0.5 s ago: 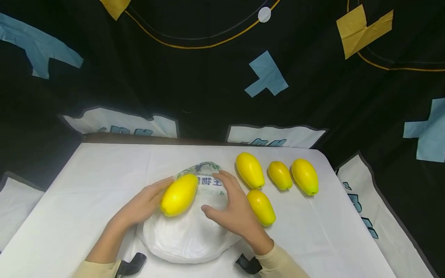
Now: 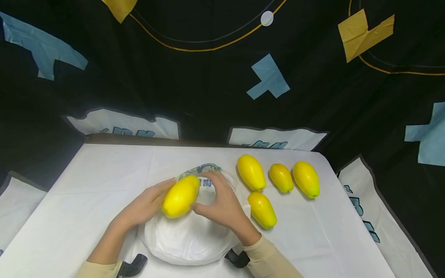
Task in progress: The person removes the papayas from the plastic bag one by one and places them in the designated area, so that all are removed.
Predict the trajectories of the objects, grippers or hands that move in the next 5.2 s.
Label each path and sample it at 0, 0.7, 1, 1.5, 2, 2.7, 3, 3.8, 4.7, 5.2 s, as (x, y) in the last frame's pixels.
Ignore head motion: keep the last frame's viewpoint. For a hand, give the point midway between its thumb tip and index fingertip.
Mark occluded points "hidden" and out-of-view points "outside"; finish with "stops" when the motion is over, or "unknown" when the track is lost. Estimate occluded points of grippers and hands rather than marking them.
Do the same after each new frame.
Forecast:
yellow papaya: (181, 196) (181, 196) (180, 196) (180, 196) (181, 196) (183, 199) (185, 199) (205, 190) (246, 180) (262, 182)
right hand: (192, 189) (176, 197) (172, 199) (169, 198) (172, 199) (172, 202) (174, 203) (194, 194) (236, 184) (252, 184)

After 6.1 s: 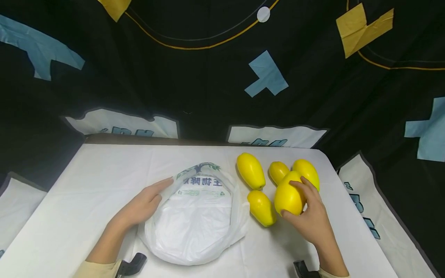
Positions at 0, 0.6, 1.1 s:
yellow papaya: (290, 194) (295, 208) hidden
right hand: (280, 196) (283, 207) unknown

